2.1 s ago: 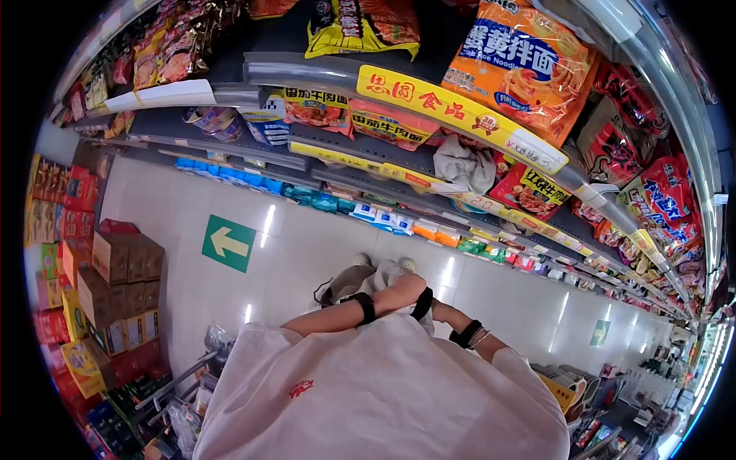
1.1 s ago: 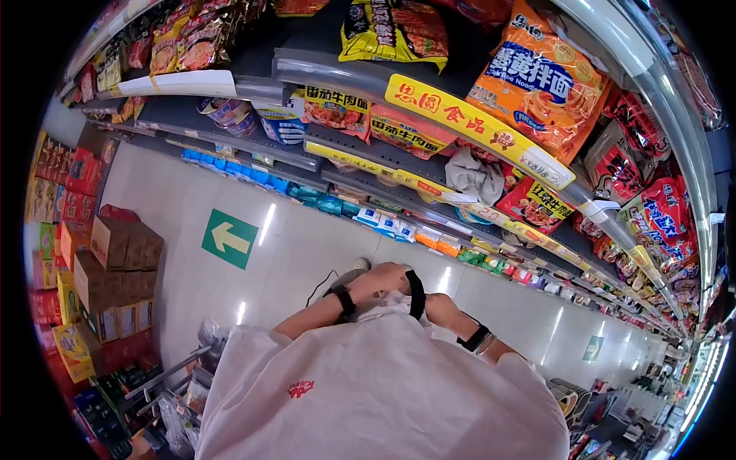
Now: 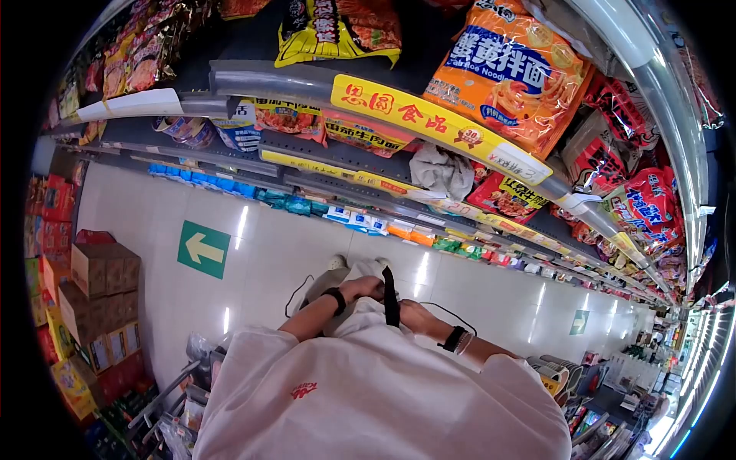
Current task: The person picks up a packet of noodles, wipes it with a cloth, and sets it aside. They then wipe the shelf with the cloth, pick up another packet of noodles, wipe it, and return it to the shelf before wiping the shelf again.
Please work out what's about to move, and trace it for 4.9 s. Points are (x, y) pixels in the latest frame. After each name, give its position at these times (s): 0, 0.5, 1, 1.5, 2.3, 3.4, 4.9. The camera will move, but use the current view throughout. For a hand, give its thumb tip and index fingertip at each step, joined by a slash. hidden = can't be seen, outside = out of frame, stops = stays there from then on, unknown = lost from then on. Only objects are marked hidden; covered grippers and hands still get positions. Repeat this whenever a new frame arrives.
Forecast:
light gray cloth: (442, 170) (442, 170) (442, 170) (430, 165) (478, 212) (458, 224) (400, 225)
pink tomato beef noodle packet: (368, 135) (368, 135) (368, 135) (362, 138) (358, 140) (362, 201) (366, 257)
left hand: (382, 296)/(381, 291) (379, 277)/(375, 282) (333, 177)/(326, 151) (346, 131)/(324, 100) (349, 125)/(337, 106) (338, 187)/(324, 170) (343, 247)/(341, 237)
right hand: (397, 315)/(391, 312) (390, 309)/(387, 306) (435, 192)/(443, 184) (432, 167)/(444, 153) (502, 181)/(482, 169) (490, 216)/(474, 200) (400, 257)/(396, 231)

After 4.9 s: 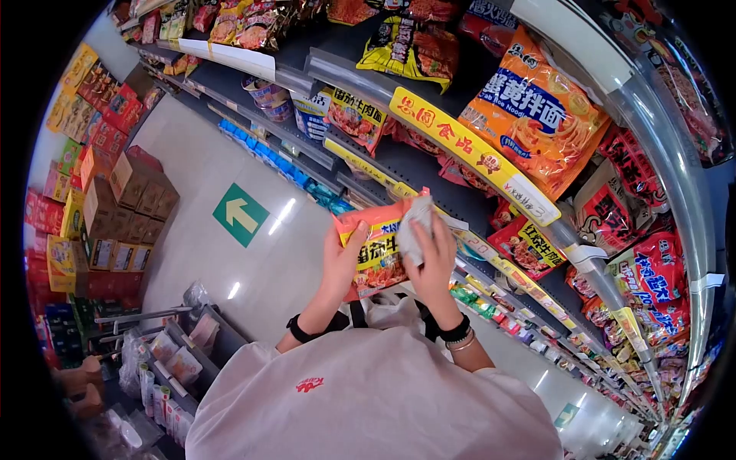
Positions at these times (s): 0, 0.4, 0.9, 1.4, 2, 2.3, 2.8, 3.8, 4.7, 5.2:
light gray cloth: (415, 227) (405, 239) (414, 240) (428, 276) (435, 258) (436, 265) (445, 270) (445, 288) (443, 276) (454, 253)
pink tomato beef noodle packet: (377, 244) (377, 214) (370, 227) (385, 258) (383, 263) (377, 250) (360, 184) (417, 164) (431, 163) (428, 160)
left hand: (361, 222)/(363, 217) (348, 208)/(354, 205) (341, 216)/(342, 209) (360, 242)/(361, 224) (367, 233)/(370, 224) (353, 219)/(356, 211) (333, 157)/(333, 152) (410, 121)/(402, 112) (416, 130)/(416, 116) (436, 248)/(437, 229)
right hand: (406, 253)/(409, 225) (381, 270)/(373, 245) (410, 246)/(422, 217) (438, 228)/(413, 220) (448, 242)/(430, 221) (449, 241)/(435, 230) (463, 243)/(458, 242) (458, 268)/(452, 271) (458, 260)/(454, 254) (474, 240)/(466, 226)

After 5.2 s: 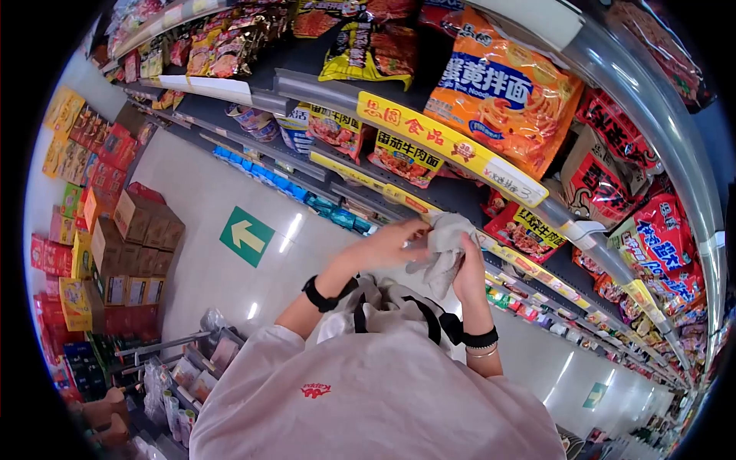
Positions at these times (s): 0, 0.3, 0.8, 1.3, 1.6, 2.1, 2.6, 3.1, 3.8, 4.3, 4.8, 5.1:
light gray cloth: (446, 247) (422, 262) (406, 250) (413, 257) (402, 271) (394, 272) (408, 246) (402, 233) (401, 236) (404, 247) (439, 259) (460, 265)
left hand: (425, 245)/(426, 225) (414, 244)/(411, 234) (393, 225)/(390, 221) (401, 246)/(396, 240) (389, 234)/(382, 239) (379, 228)/(380, 224) (374, 244)/(378, 234) (355, 233)/(352, 220) (384, 244)/(359, 189) (436, 290)/(461, 269) (319, 60)/(318, 57) (358, 48)/(323, 54)
right hand: (465, 231)/(456, 219) (447, 239)/(441, 225) (432, 260)/(437, 243) (450, 252)/(443, 248) (434, 249)/(429, 248) (412, 266)/(403, 249) (427, 260)/(423, 236) (451, 241)/(450, 232) (451, 235)/(448, 221) (419, 251)/(403, 241) (422, 260)/(432, 224) (444, 267)/(456, 236)

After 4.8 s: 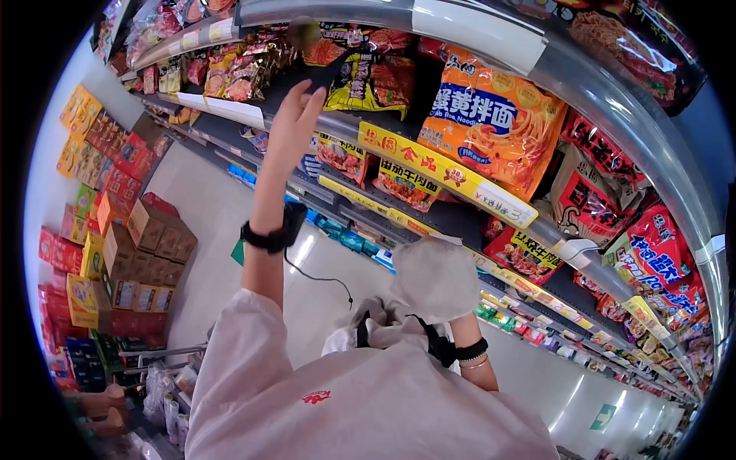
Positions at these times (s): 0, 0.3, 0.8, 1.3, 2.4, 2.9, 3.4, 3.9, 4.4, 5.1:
light gray cloth: (435, 279) (455, 286) (458, 289) (460, 294) (425, 303) (433, 289) (419, 262) (401, 281) (391, 279) (386, 266)
yellow and black noodle packet: (373, 84) (374, 82) (375, 71) (319, 115) (386, 254) (379, 265) (383, 283) (361, 273) (363, 271) (351, 252)
left hand: (321, 93)/(321, 89) (358, 80)/(329, 84) (359, 63)/(339, 51) (272, 116)/(260, 91) (342, 258)/(357, 241) (342, 264)/(351, 251) (366, 281)/(375, 281) (364, 276)/(374, 274) (367, 267)/(374, 262) (333, 250)/(351, 257)
right hand: (419, 280)/(428, 246) (441, 287)/(452, 257) unknown

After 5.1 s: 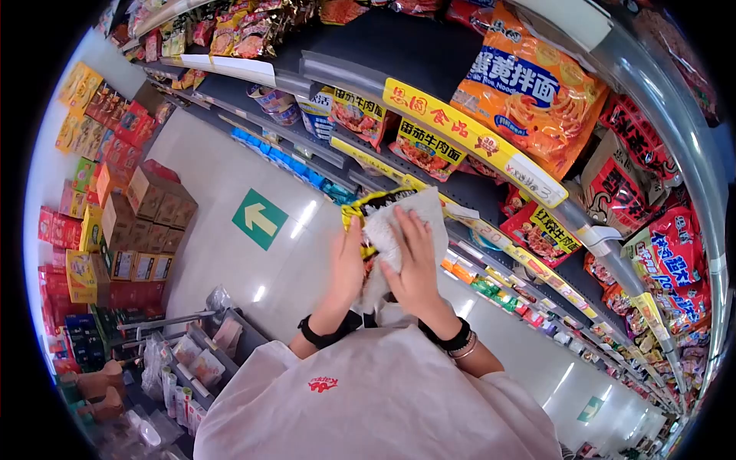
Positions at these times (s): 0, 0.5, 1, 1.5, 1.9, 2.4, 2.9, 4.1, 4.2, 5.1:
light gray cloth: (407, 236) (407, 228) (410, 228) (449, 249) (451, 253) (435, 248) (426, 237) (342, 169) (336, 168) (349, 184)
yellow and black noodle packet: (368, 219) (370, 225) (368, 217) (394, 247) (395, 266) (394, 262) (363, 239) (256, 86) (260, 59) (325, 6)
left hand: (350, 215)/(368, 223) (338, 219)/(357, 210) (329, 213)/(349, 202) (357, 235)/(368, 231) (382, 263)/(377, 257) (389, 268)/(383, 253) (324, 225)/(337, 218) (210, 75)/(230, 66) (214, 51)/(233, 44) outside
right hand: (382, 262)/(388, 223) (392, 245)/(413, 207) (384, 255)/(402, 215) (455, 226)/(445, 212) (452, 233)/(453, 223) (427, 276)/(431, 244) (404, 253)/(430, 210) (347, 169)/(350, 169) (340, 167)/(345, 167) (352, 183)/(353, 187)

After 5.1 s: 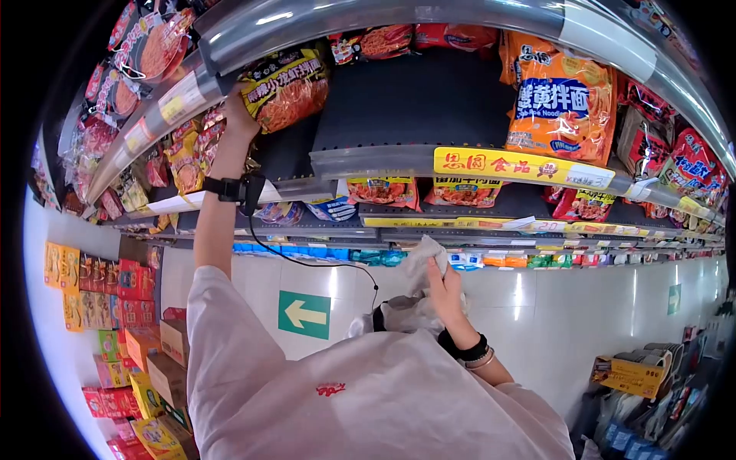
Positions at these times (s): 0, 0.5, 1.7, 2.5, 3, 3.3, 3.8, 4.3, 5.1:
light gray cloth: (423, 262) (422, 267) (498, 242) (414, 184) (453, 190) (510, 182) (500, 188) (505, 188) (495, 177)
left hand: (248, 79)/(259, 72) (268, 64)/(264, 58) (301, 106)/(301, 83) (350, 225)/(359, 200) (346, 178)/(347, 157) (345, 178)/(346, 155) (376, 177)/(380, 152) (424, 176)/(424, 154) (416, 168)/(425, 159)
right hand: (429, 261)/(426, 262) (429, 263)/(426, 266) (517, 238)/(508, 232) (384, 210)/(391, 162) (434, 203)/(445, 160) (493, 189)/(510, 156) (493, 187)/(511, 157) (493, 190)/(511, 157) (467, 182)/(482, 157)

